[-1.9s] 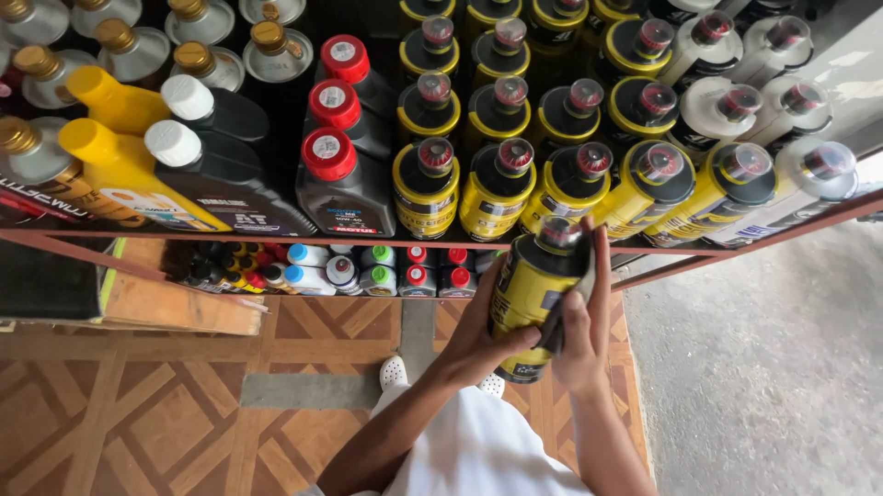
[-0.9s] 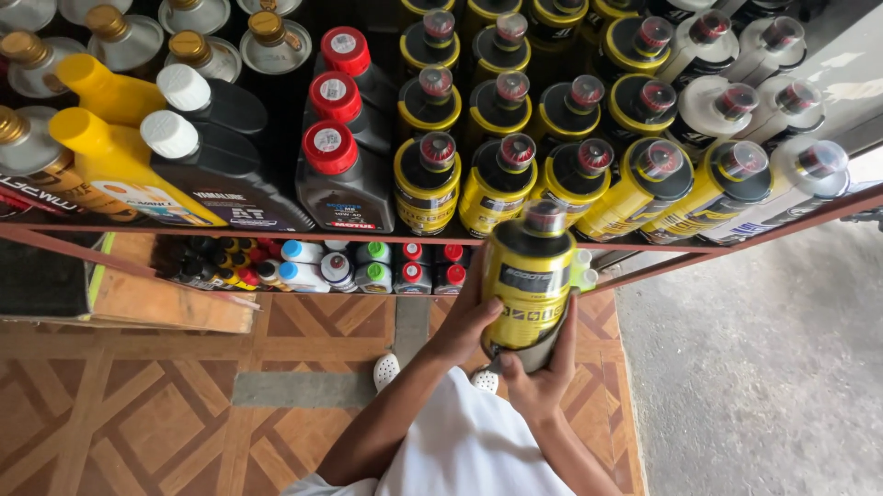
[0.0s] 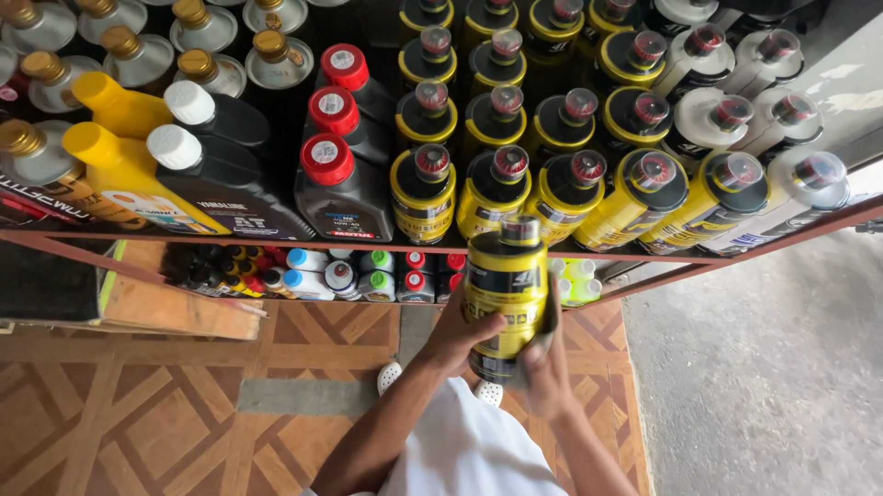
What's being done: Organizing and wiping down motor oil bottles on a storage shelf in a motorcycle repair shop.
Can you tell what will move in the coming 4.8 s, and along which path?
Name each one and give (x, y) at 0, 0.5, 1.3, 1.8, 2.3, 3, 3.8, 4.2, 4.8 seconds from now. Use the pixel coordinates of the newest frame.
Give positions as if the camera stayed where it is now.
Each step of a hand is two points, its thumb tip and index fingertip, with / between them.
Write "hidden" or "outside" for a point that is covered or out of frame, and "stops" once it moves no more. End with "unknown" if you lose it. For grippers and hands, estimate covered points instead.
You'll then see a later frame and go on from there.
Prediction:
yellow and black oil can: (505, 298) (498, 291) (499, 301) (489, 310) (489, 314) (492, 292) (511, 346) (496, 286) (494, 302)
dark gray rag: (546, 324) (508, 361) (517, 281) (502, 310) (521, 330) (505, 373) (506, 303) (517, 315) (531, 340)
left hand: (505, 330)/(519, 279) (490, 325)/(503, 272) (524, 317)/(509, 263) (473, 307)/(499, 290) (483, 344)/(505, 290) (506, 342)/(481, 246) (510, 395)/(520, 315) (519, 342)/(488, 255) (525, 352)/(492, 264)
right hand: (524, 345)/(548, 271) (481, 368)/(533, 298) (510, 314)/(542, 234) (491, 336)/(518, 261) (521, 328)/(526, 245) (530, 313)/(502, 302) (552, 335)/(478, 297) (511, 326)/(515, 288) (544, 341)/(525, 312)

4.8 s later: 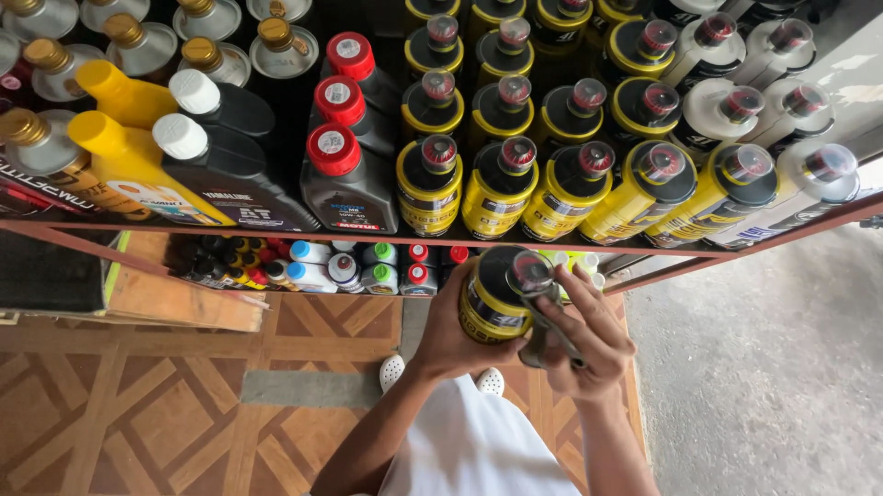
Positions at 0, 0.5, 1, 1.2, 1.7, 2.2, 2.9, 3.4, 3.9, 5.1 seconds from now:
yellow and black oil can: (502, 295) (507, 302) (503, 317) (500, 313) (489, 318) (428, 344) (363, 360) (383, 327) (403, 292) (421, 337)
dark gray rag: (546, 331) (559, 300) (555, 375) (557, 351) hidden hidden (377, 374) (377, 374) (433, 350) (488, 326)
left hand: (534, 345)/(501, 257) (530, 354)/(503, 271) (525, 368)/(497, 281) (522, 361)/(507, 285) (491, 363)/(494, 293) (431, 403)/(433, 315) (360, 396)/(366, 335) (382, 361)/(384, 313) (404, 316)/(405, 270) (431, 371)/(427, 318)
right hand: (554, 334)/(534, 304) (503, 302)/(505, 234) (537, 297)/(504, 270) (588, 298)/(547, 281) (531, 306)/(531, 321) (487, 341)/(484, 347) (418, 338)/(414, 342) (430, 393)/(425, 391) (436, 367)/(439, 340) (502, 319)/(493, 311)

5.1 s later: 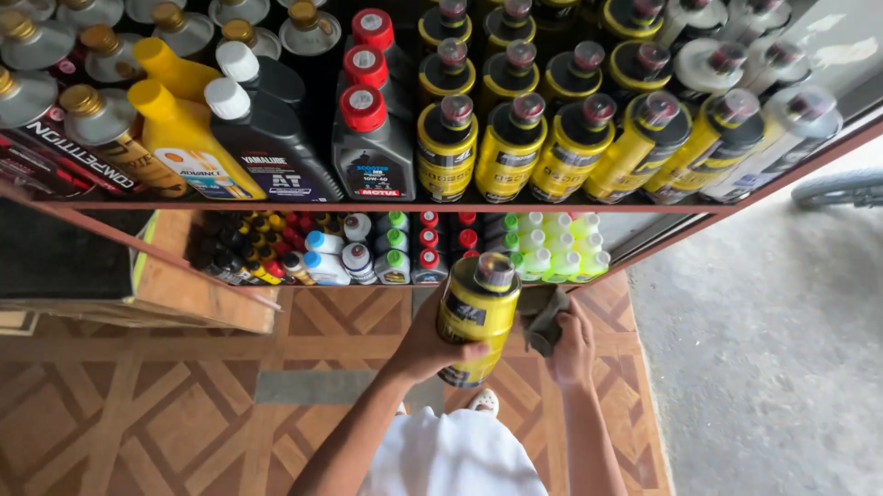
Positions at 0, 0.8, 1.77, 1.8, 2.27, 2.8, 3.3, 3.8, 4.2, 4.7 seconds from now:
yellow and black oil can: (477, 317) (583, 280) (632, 161) (637, 159) (770, 220) (751, 189) outside outside outside outside
dark gray rag: (542, 317) (691, 211) (557, 348) (561, 355) (781, 124) outside outside outside outside outside
left hand: (492, 355)/(482, 297) (613, 304)/(575, 239) (651, 256)/(605, 95) (656, 253)/(608, 90) (764, 325)/(747, 189) (781, 273)/(746, 148) outside outside outside outside
right hand: (558, 308)/(547, 299) (633, 302)/(667, 162) (614, 306)/(567, 278) (612, 307)/(564, 287) outside/(776, 159) outside outside outside outside outside

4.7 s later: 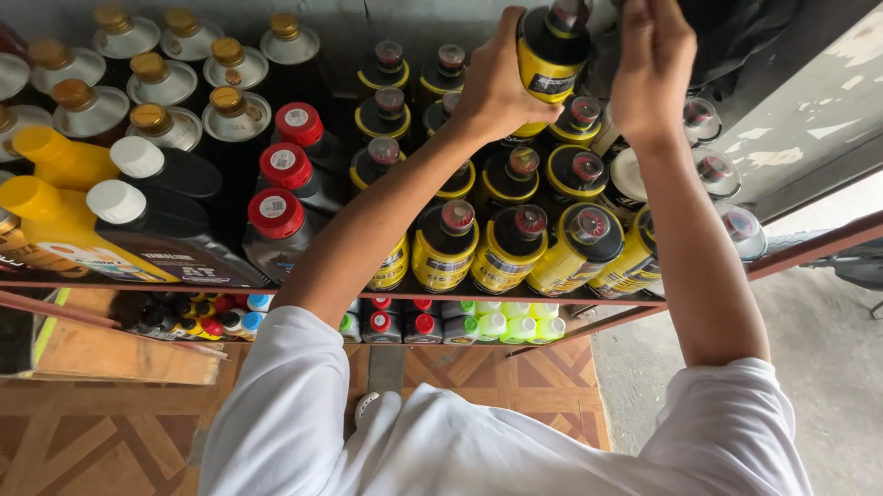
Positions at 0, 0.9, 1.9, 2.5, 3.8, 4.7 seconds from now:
yellow and black oil can: (549, 66) (541, 79) (511, 115) (518, 128) stops
yellow and black oil can: (509, 89) (509, 89) (509, 89) (509, 89) (650, 99) (434, 288)
dark gray rag: (607, 48) hidden hidden hidden hidden (510, 397)
left hand: (557, 112)/(537, 24) (549, 123)/(525, 41) (490, 150)/(501, 82) (479, 127)/(492, 64) (557, 180)/(592, 32) (460, 354)/(433, 270)
right hand: (638, 4)/(616, 13) (541, 98)/(555, 24) (526, 148)/(513, 98) (548, 79)/(525, 26) (654, 171)/(674, 26) (552, 361)/(517, 377)

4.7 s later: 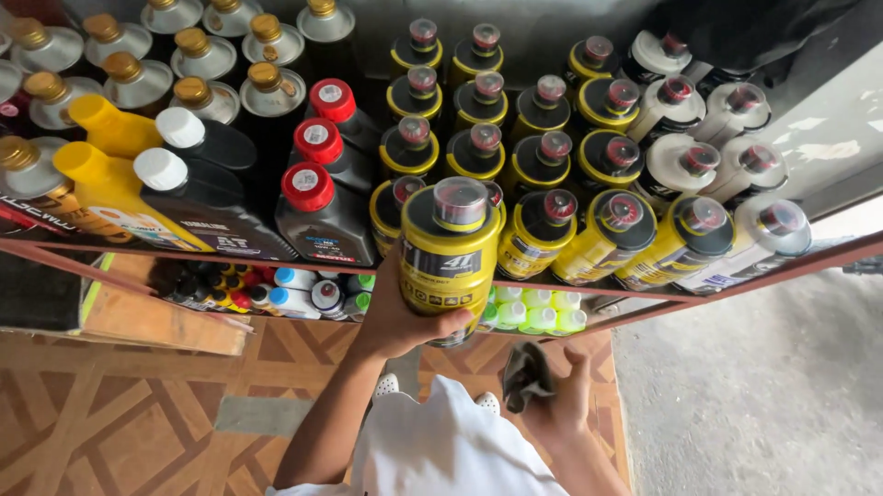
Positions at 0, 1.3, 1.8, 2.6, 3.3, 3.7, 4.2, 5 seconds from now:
yellow and black oil can: (450, 259) (473, 273) (480, 267) (484, 275) (488, 268) (518, 291) (533, 264) (472, 270)
dark gray rag: (526, 375) (515, 287) (506, 301) (509, 268) (513, 343) (553, 292) (540, 343) (481, 339)
left hand: (475, 324)/(450, 243) (487, 300)/(477, 255) (473, 283)/(475, 245) (473, 279)/(481, 249) (474, 287)/(484, 251) (512, 302)/(506, 268) (517, 325)/(494, 218) (462, 274)/(441, 208)
right hand: (569, 341)/(534, 356) (498, 347)/(521, 250) (519, 346)/(495, 285) (474, 303)/(523, 231) (509, 361)/(528, 309) (535, 320)/(561, 235) (463, 338)/(587, 306) (481, 360)/(502, 301)

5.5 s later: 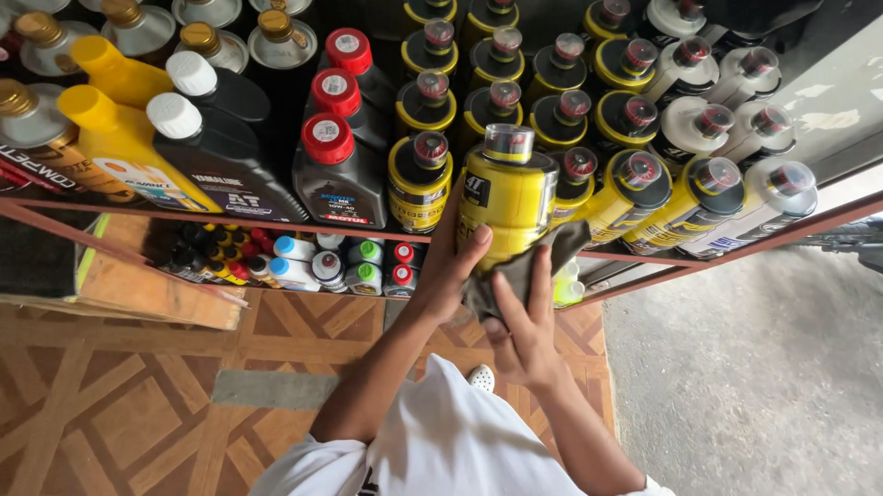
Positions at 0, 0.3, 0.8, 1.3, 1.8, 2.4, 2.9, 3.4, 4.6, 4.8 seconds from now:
yellow and black oil can: (505, 214) (501, 238) (492, 234) (499, 229) (527, 208) (490, 220) (465, 222) (466, 241) (487, 226) (486, 221)
dark gray rag: (524, 273) (531, 189) (537, 185) (541, 280) (550, 284) (504, 293) (487, 281) (513, 214) (587, 254) (535, 242)
left hand: (499, 222)/(468, 170) (511, 239)/(474, 179) (494, 253)/(467, 192) (485, 254)/(487, 202) (560, 266)/(501, 168) (492, 239)/(470, 180) (431, 248)/(461, 229) (452, 269)/(466, 224) (507, 274)/(468, 187) (519, 263)/(471, 183)
right hand: (489, 320)/(494, 276) (516, 224)/(543, 156) (523, 220)/(551, 148) (505, 307)/(556, 240) (504, 280)/(559, 235) (501, 313)/(534, 256) (482, 324)/(490, 266) (508, 255)/(508, 176) (576, 258)/(560, 254) (502, 262)/(518, 208)

